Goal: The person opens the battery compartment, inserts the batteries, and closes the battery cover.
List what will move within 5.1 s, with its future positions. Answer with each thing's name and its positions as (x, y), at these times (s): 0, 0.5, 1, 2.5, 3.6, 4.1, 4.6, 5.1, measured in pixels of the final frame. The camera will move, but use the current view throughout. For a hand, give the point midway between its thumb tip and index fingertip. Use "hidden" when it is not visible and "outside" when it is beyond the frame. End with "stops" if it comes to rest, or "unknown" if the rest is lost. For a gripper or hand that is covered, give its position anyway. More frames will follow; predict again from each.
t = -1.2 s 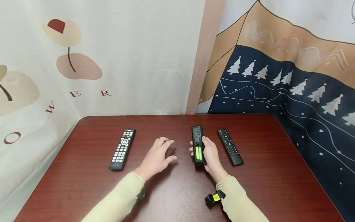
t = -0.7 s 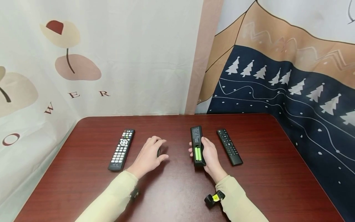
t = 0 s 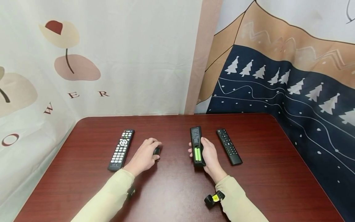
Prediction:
black remote control with green batteries: (197, 147) (196, 147) (195, 147) (192, 149) (190, 148) stops
black battery cover: (157, 152) (157, 154) (156, 154) (173, 155) (186, 157) (189, 159) stops
left hand: (155, 150) (155, 152) (154, 153) (170, 149) (183, 150) stops
right hand: (194, 138) (193, 138) (192, 138) (187, 140) stops

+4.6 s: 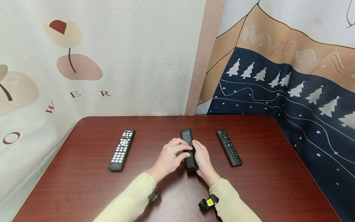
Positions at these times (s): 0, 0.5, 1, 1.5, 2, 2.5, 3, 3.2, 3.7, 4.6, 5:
black remote control with green batteries: (189, 149) (189, 149) (190, 149) (192, 149) (197, 149) (204, 147) (212, 146) (217, 146) (226, 146) (241, 144) (242, 144)
black battery cover: (190, 160) (190, 160) (191, 160) (194, 160) (200, 159) (206, 157) hidden hidden hidden hidden hidden
left hand: (187, 153) (185, 152) (186, 153) (186, 154) (176, 150) (165, 144) (157, 141) (154, 140) (150, 139) (149, 137) (148, 136)
right hand: (186, 140) (186, 141) (186, 141) (188, 142) (192, 142) (198, 140) (206, 139) (210, 138) (218, 136) (234, 138) (236, 140)

